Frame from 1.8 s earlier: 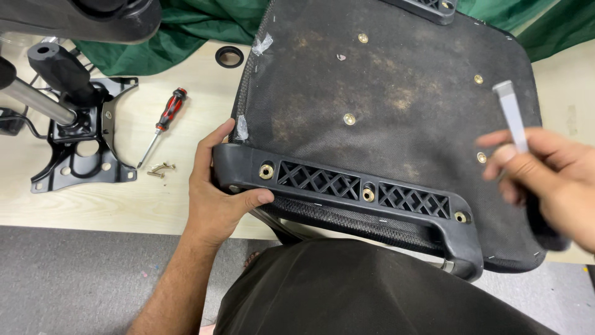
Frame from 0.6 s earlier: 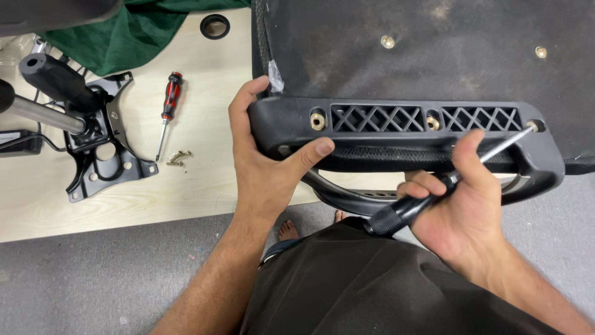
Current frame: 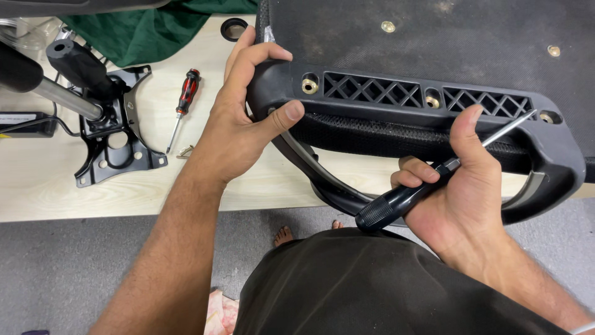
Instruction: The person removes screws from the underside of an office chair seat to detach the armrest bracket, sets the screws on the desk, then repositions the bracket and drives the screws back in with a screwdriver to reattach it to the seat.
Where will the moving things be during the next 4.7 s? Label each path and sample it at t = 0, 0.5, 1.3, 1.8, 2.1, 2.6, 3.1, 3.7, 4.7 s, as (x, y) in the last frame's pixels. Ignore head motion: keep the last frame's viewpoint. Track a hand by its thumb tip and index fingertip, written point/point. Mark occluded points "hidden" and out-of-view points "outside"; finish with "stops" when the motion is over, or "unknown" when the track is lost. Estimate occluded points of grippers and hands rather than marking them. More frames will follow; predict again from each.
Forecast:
black plastic armrest: (414, 97) (416, 101) (401, 94) (400, 101) (398, 104) (398, 107) (401, 103) (405, 97) (405, 106)
left hand: (303, 113)/(285, 60) (316, 125)/(298, 66) (301, 118)/(278, 62) (297, 127)/(282, 68) (296, 130)/(281, 74) (295, 138)/(276, 81) (298, 137)/(274, 74) (306, 128)/(286, 65) (305, 143)/(288, 84)
right hand: (482, 106)/(440, 131) (478, 104)/(440, 133) (491, 107)/(437, 131) (490, 108)/(434, 134) (490, 108)/(434, 132) (495, 107)/(436, 130) (508, 110)/(442, 140) (508, 108)/(439, 132) (500, 108)/(440, 135)

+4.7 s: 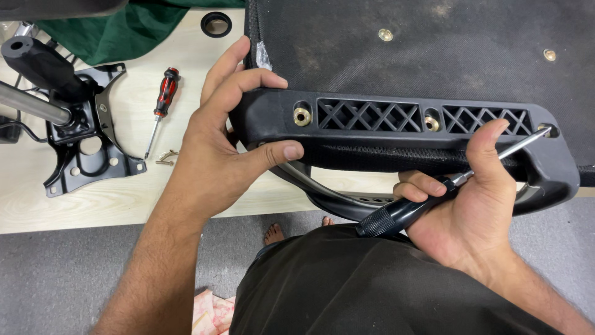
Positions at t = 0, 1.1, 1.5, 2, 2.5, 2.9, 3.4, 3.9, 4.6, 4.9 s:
brass screw: (165, 156) (165, 156) (167, 154) (168, 153) (177, 67) (302, 102) (309, 115) stops
left hand: (301, 157)/(282, 92) (302, 164)/(279, 88) (158, 142)/(155, 135) (170, 157)/(170, 151) (182, 72)/(169, 50) (304, 108)/(306, 89) (306, 122)/(316, 105) (310, 128)/(318, 106) (313, 122)/(312, 111) (311, 119)/(308, 107)
right hand: (508, 121)/(443, 145) (459, 122)/(445, 140) (456, 123)/(443, 139) (459, 122)/(442, 141) (457, 122)/(442, 140) stops

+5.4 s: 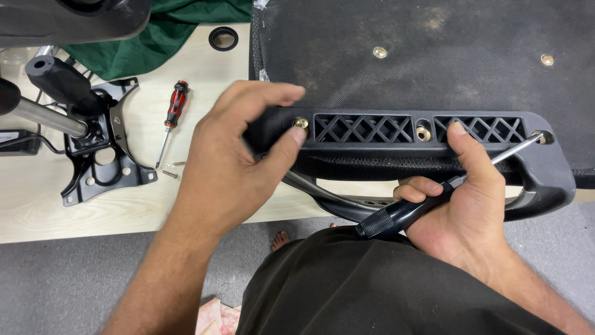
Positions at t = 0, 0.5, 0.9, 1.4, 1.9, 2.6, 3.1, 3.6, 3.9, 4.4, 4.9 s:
black plastic armrest: (405, 130) (405, 132) (405, 133) (406, 135) (406, 133) (405, 134) (405, 136) (401, 133) (396, 131) (396, 137) (398, 140)
brass screw: (300, 124) (301, 129) (298, 131) (299, 132) (298, 131) (299, 131) (301, 134) (297, 138) stops
brass screw: (170, 174) (170, 174) (170, 174) (170, 174) (170, 174) (170, 174) (170, 174) (170, 174) (170, 174) (182, 181) (182, 181)
left hand: (302, 136)/(300, 110) (304, 136)/(307, 122) (309, 138)/(303, 115) (301, 142)/(297, 118) (297, 136)/(293, 108) (298, 139)/(290, 113) (293, 135)/(293, 122) (191, 181)/(171, 163) (183, 192)/(173, 175) (176, 193)/(171, 182) (174, 195)/(171, 185)
right hand: (453, 128)/(442, 148) (451, 129)/(440, 147) (452, 130)/(441, 149) (451, 132)/(444, 149) (452, 131)/(442, 149) (451, 132)/(440, 149) (449, 133)/(440, 150) (447, 126)/(429, 144) (452, 120)/(425, 143) (438, 135)/(431, 146) (440, 147)/(434, 155)

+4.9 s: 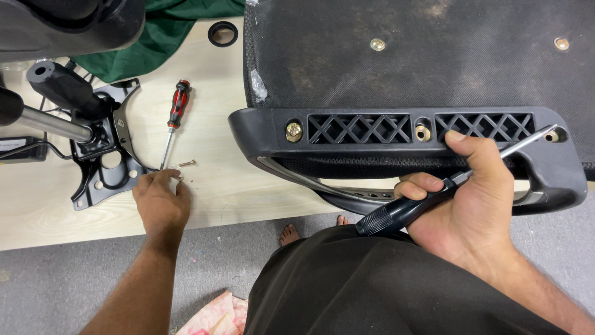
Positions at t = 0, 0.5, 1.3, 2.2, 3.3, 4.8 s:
black plastic armrest: (407, 131) (406, 135) (412, 142) (441, 139) (439, 138) (444, 136)
brass screw: (178, 178) (174, 175) (434, 100) (445, 138) stops
left hand: (181, 187)/(177, 177) (178, 178)/(175, 173) (441, 103)/(447, 78) (434, 147)/(452, 130) (440, 148)/(423, 136) (439, 145)/(440, 132)
right hand: (453, 138)/(447, 146) (447, 146)/(445, 151) stops

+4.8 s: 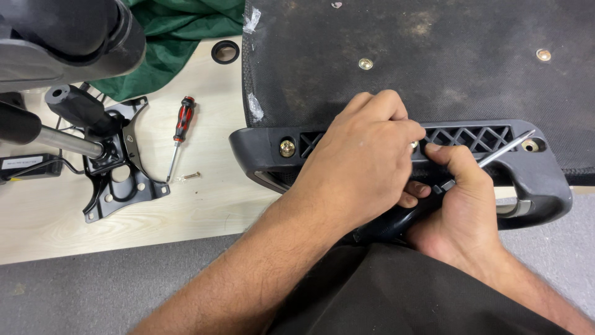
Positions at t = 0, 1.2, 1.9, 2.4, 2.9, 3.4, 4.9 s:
black plastic armrest: (426, 140) (427, 139) (422, 137) (423, 137) (421, 134) (395, 143) (376, 142)
black-handled screwdriver: (437, 191) (437, 190) (435, 188) (434, 188) (436, 189) (435, 190) (404, 223)
brass screw: (192, 176) (192, 176) (192, 176) (192, 176) (192, 176) (192, 176) (593, 121)
left hand: (417, 149)/(418, 136) (403, 141)/(416, 137) (410, 145)/(415, 136) (412, 139)/(410, 139) (412, 143)/(412, 138) (340, 129)/(368, 106) (592, 121)/(589, 119)
right hand: (432, 150)/(425, 156) (431, 150)/(423, 153) (432, 149)/(423, 153) (430, 147)/(421, 153) (432, 148)/(422, 150) (430, 147)/(429, 153) (451, 147)/(420, 149)

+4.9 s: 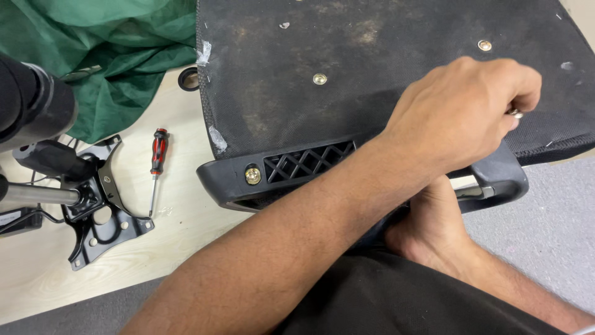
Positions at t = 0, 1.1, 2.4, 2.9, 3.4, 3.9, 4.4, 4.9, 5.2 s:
black plastic armrest: (339, 156) (340, 159) (353, 158) stops
left hand: (524, 112)/(521, 110) (491, 129)/(500, 133) (507, 131)/(510, 135) (501, 138)/(499, 130) (499, 131)/(501, 131) (501, 130)/(502, 132) (511, 137)/(525, 110) (509, 133)/(510, 112) (519, 126)/(524, 108)
right hand: (406, 153)/(382, 157) (421, 145)/(386, 164) (427, 151)/(381, 172) (423, 155)/(384, 180) (426, 150)/(382, 173) (422, 156)/(384, 177) stops

